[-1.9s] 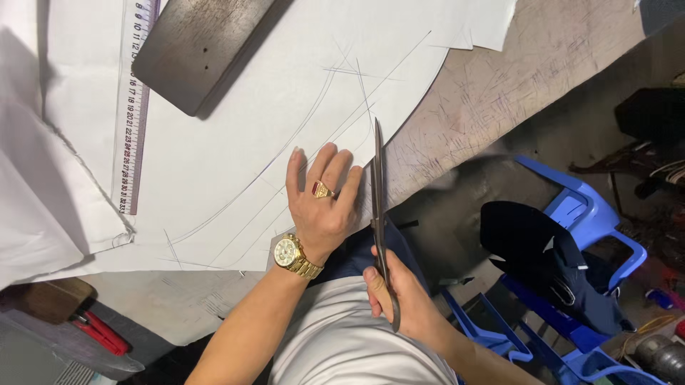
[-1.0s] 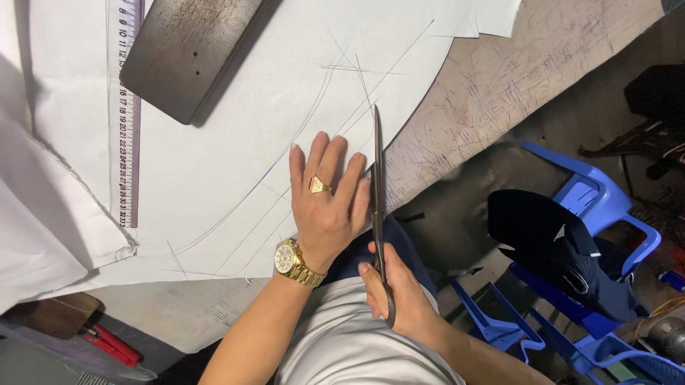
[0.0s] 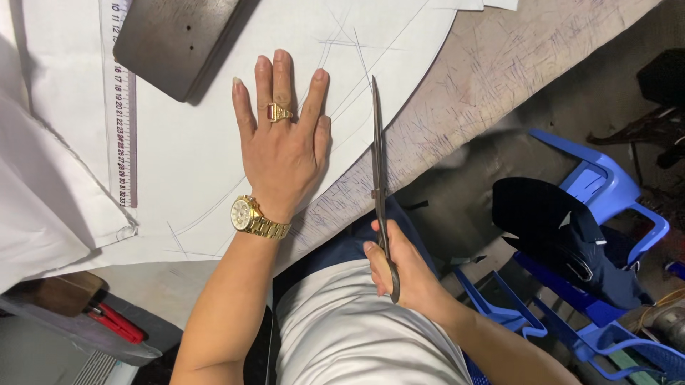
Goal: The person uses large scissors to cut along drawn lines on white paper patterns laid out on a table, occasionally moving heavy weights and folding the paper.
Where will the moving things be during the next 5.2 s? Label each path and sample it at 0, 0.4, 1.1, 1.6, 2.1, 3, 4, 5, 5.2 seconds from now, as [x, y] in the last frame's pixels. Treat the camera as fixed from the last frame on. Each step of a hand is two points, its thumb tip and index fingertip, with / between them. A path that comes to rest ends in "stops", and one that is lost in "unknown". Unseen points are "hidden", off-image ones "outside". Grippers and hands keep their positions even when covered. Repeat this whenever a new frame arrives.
large dark metal scissors: [380, 194] [381, 192] [383, 193] [389, 191] [389, 189] [394, 190] [395, 183] [399, 183] [397, 177]
left hand: [319, 115]/[324, 71] [322, 111]/[324, 70] [317, 112]/[324, 71] [318, 112]/[324, 72] [319, 112]/[319, 87] [320, 114]/[322, 79] [320, 110]/[324, 70] stops
right hand: [365, 243]/[367, 235] [368, 243]/[371, 237] [375, 245]/[376, 239] [380, 243]/[381, 233] [379, 240]/[380, 231] [390, 244]/[388, 236] [388, 235]/[388, 227] [396, 237]/[394, 226] [393, 232]/[393, 223]

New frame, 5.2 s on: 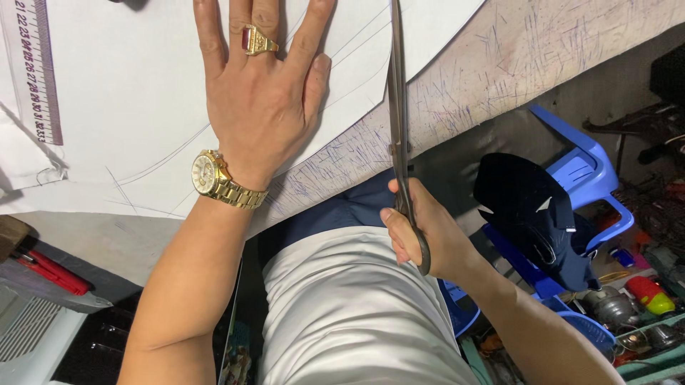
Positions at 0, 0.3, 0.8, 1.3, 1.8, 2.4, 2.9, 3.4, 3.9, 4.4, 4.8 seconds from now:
large dark metal scissors: [399, 149] [399, 144] [400, 145] [400, 139] [400, 140] [399, 139] [399, 138] [399, 137] [397, 138] [470, 107] [522, 49]
left hand: [321, 49]/outside [321, 49]/outside [321, 48]/outside [320, 50]/outside [321, 49]/outside [318, 47]/outside [318, 47]/outside [318, 45]/outside [317, 45]/outside [327, 49]/outside [398, 75]/[383, 66]
right hand: [384, 212]/[384, 200] [383, 207]/[382, 195] [385, 208]/[384, 196] [383, 204]/[385, 194] [385, 206]/[384, 190] [383, 204]/[383, 192] [381, 203]/[384, 191] [382, 202]/[384, 189] [381, 203]/[384, 194] [487, 178]/[474, 179] [601, 102]/[619, 119]

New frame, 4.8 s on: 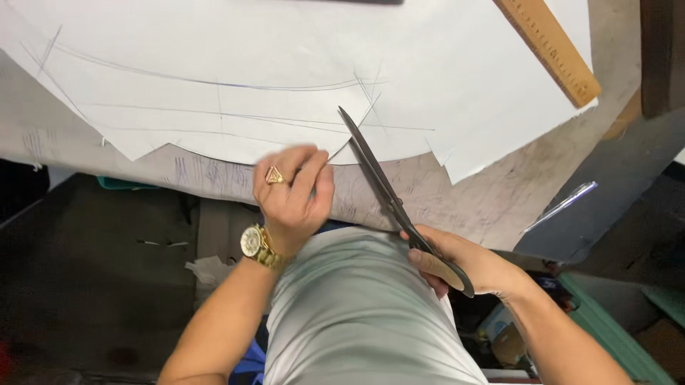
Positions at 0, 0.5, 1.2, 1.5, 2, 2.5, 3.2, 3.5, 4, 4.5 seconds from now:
large dark metal scissors: [394, 203] [424, 185] [421, 175] [416, 176] [413, 175] [412, 175] [411, 175] [411, 175] [410, 175] [420, 178]
left hand: [332, 165]/[328, 154] [322, 142]/[339, 154] [328, 144]/[342, 160] stops
right hand: [407, 255]/[410, 270] [435, 234]/[441, 250] [434, 222]/[432, 229] [421, 222]/[422, 227] [416, 219]/[416, 219] [415, 221]/[416, 218] [413, 220]/[416, 220] [415, 221]/[416, 220] [412, 221]/[415, 220] [433, 228]/[432, 236]

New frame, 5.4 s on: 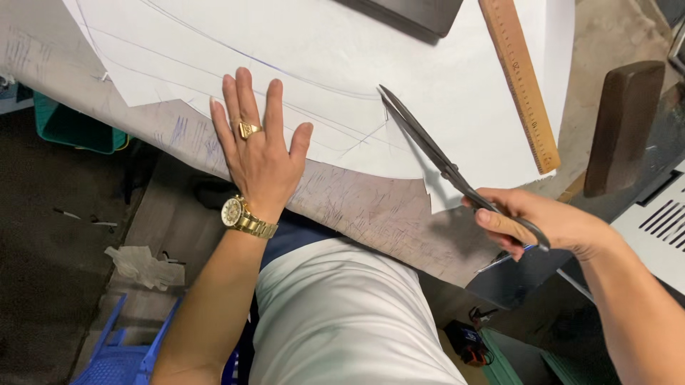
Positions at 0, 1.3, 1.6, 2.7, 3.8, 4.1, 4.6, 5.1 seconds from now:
large dark metal scissors: [451, 172] [482, 112] [480, 114] stops
left hand: [308, 121]/[276, 82] [322, 158]/[324, 139] [326, 164]/[326, 141] [325, 162]/[329, 142] [325, 162]/[328, 144] [324, 164]/[329, 143] [325, 167]/[328, 147] [321, 159]/[328, 146]
right hand: [475, 217]/[481, 232] [529, 144]/[536, 141] [526, 146]/[511, 129] [528, 149]/[517, 137] [527, 152]/[536, 142] [528, 153]/[529, 138] [529, 152]/[528, 144] [523, 150]/[533, 141]

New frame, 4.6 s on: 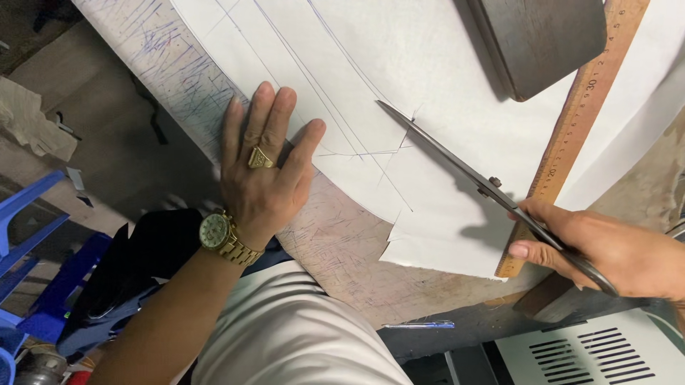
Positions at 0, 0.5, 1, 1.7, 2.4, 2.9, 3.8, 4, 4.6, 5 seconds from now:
large dark metal scissors: [490, 187] [488, 185] [486, 187] [481, 190] [477, 180] [474, 182] [460, 171] [460, 172] [453, 169] [447, 157]
left hand: [303, 145]/[321, 123] [304, 131]/[322, 122] [302, 142]/[321, 122] [303, 135]/[322, 120] [305, 133]/[320, 118] [301, 128]/[321, 117] [297, 132]/[308, 108] [295, 130]/[308, 107] [298, 134]/[305, 103] [294, 127]/[304, 100]
right hand: [514, 250]/[514, 239] [508, 244]/[520, 239] [507, 247]/[522, 240] [498, 250]/[518, 249] [497, 245]/[522, 242] [491, 242]/[508, 241] [474, 236]/[477, 228] [473, 235]/[476, 226] [465, 237]/[474, 234] [458, 223]/[461, 215]

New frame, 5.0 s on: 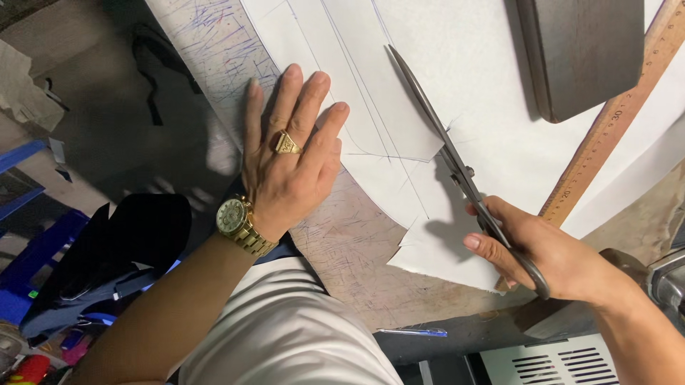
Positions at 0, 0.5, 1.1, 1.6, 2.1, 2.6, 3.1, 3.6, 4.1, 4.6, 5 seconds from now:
large dark metal scissors: [463, 175] [460, 178] [453, 171] [448, 165] [446, 165] [441, 156] [428, 134] [427, 131] [414, 101] [410, 104] [393, 77]
left hand: [328, 132]/[343, 107] [328, 130]/[343, 106] [327, 131]/[341, 104] [327, 132]/[341, 104] [326, 128]/[340, 103] [298, 61]/[289, 3] [296, 58]/[288, 7] [295, 56]/[288, 4] [299, 55]/outside outside outside
right hand: [470, 240]/[469, 232] [463, 239]/[463, 231] [456, 244]/[453, 230] [449, 232]/[445, 217] [445, 231]/[443, 221] [438, 223]/[432, 208] [424, 204]/[450, 212] [424, 205]/[439, 211] [404, 180]/[416, 187] [404, 187]/[435, 192] [387, 159]/[385, 151]

